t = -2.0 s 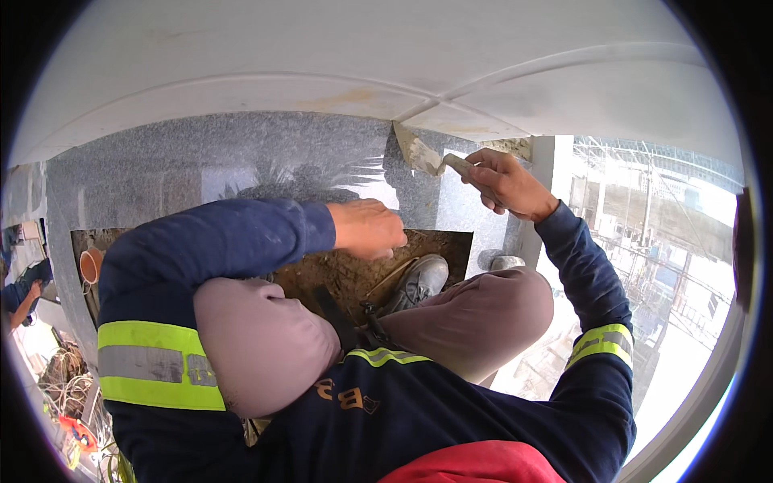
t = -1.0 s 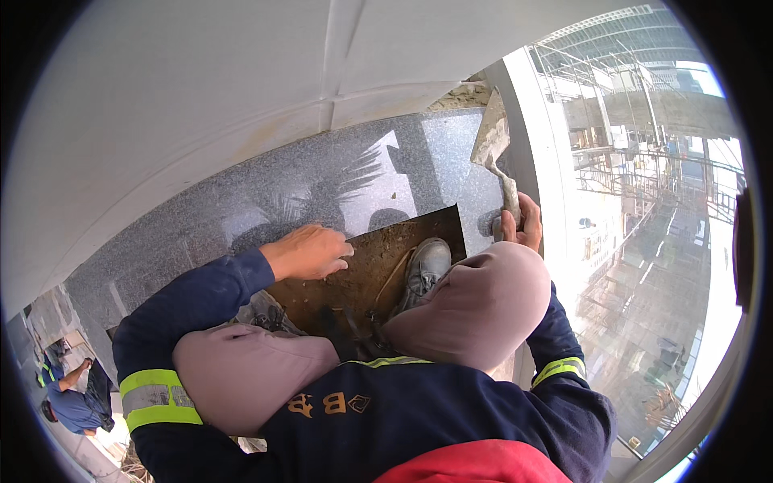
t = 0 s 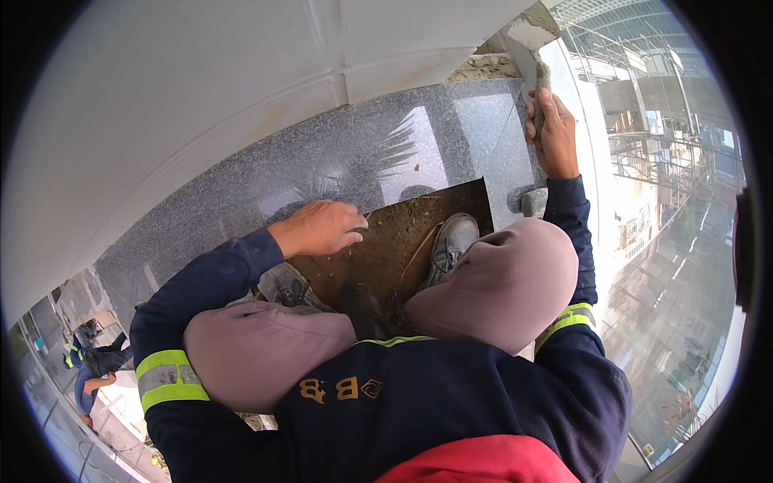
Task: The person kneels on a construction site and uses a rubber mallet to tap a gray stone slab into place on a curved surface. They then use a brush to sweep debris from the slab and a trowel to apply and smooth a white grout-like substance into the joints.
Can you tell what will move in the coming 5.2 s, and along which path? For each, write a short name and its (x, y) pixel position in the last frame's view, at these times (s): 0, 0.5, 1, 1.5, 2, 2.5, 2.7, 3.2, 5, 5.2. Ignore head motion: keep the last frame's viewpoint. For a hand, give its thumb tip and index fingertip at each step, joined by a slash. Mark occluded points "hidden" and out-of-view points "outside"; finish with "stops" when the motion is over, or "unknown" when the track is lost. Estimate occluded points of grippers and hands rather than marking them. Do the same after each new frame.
mortar-stained metal trowel: (535, 40) (555, 256) (539, 318) (536, 330) hidden hidden hidden hidden hidden hidden
yellow-handled paintbrush: hidden (540, 271) (540, 271) (540, 271) (541, 264) (559, 108) (520, 104) (497, 125) (407, 178) (516, 138)
left hand: (357, 241)/(361, 228) (345, 233)/(357, 219) (394, 211)/(419, 187) (396, 236)/(411, 233) (373, 221)/(393, 209) (357, 216)/(378, 188) (361, 209)/(380, 187) (391, 225)/(412, 215) (373, 210)/(400, 195) (306, 236)/(321, 210)
right hand: (537, 95)/(524, 102) (555, 299)/(569, 294) (536, 354)/(548, 352) (528, 338)/(546, 337) (521, 290)/(539, 283) (551, 116)/(560, 105) (504, 109)/(506, 105) (507, 111)/(508, 114) (438, 139)/(440, 118) (507, 146)/(513, 130)

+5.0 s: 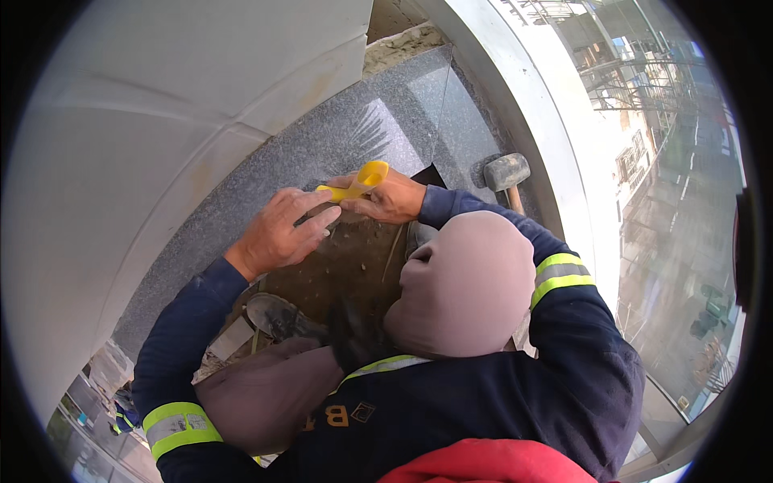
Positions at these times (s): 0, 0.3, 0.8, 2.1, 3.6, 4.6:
yellow-handled paintbrush: (343, 192) (458, 111) (365, 180) (130, 341) (117, 360) (117, 332)
left hand: (320, 232)/(339, 213) (269, 270)/(272, 245) (259, 246)/(243, 223) (128, 341)/(126, 342) (179, 382)/(175, 390) (180, 376)/(177, 384)
right hand: (373, 138)/(371, 114) (454, 121)/(458, 101) (372, 177)/(360, 165) (221, 277)/(203, 268) (113, 364)/(112, 360) (133, 331)/(127, 337)

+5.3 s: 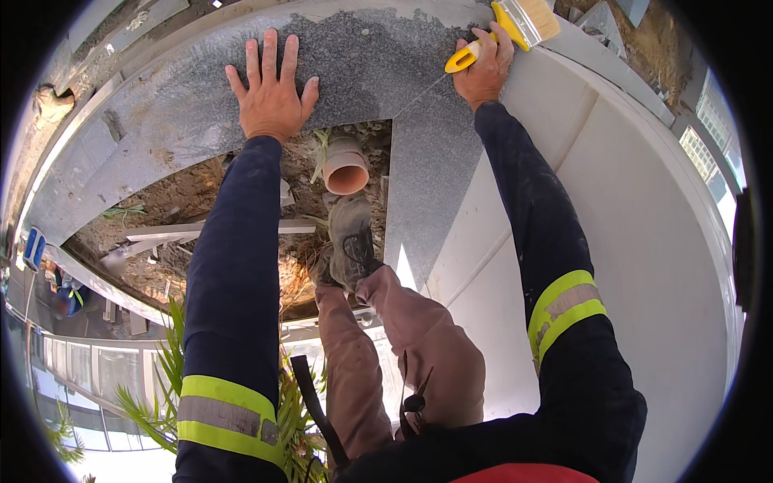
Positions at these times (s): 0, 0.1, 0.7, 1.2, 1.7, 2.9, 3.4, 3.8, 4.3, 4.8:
yellow-handled paintbrush: (505, 27) (509, 27) (475, 85) (475, 85) (475, 85) (475, 85) (475, 85) hidden hidden hidden
right hand: (457, 40)/(475, 27) (458, 41)/(476, 28) (448, 116)/(438, 79) (503, 242)/(509, 218) (484, 313)/(487, 291) (199, 388)/(220, 342) (53, 319)/(60, 280) (70, 326)/(77, 287) unknown

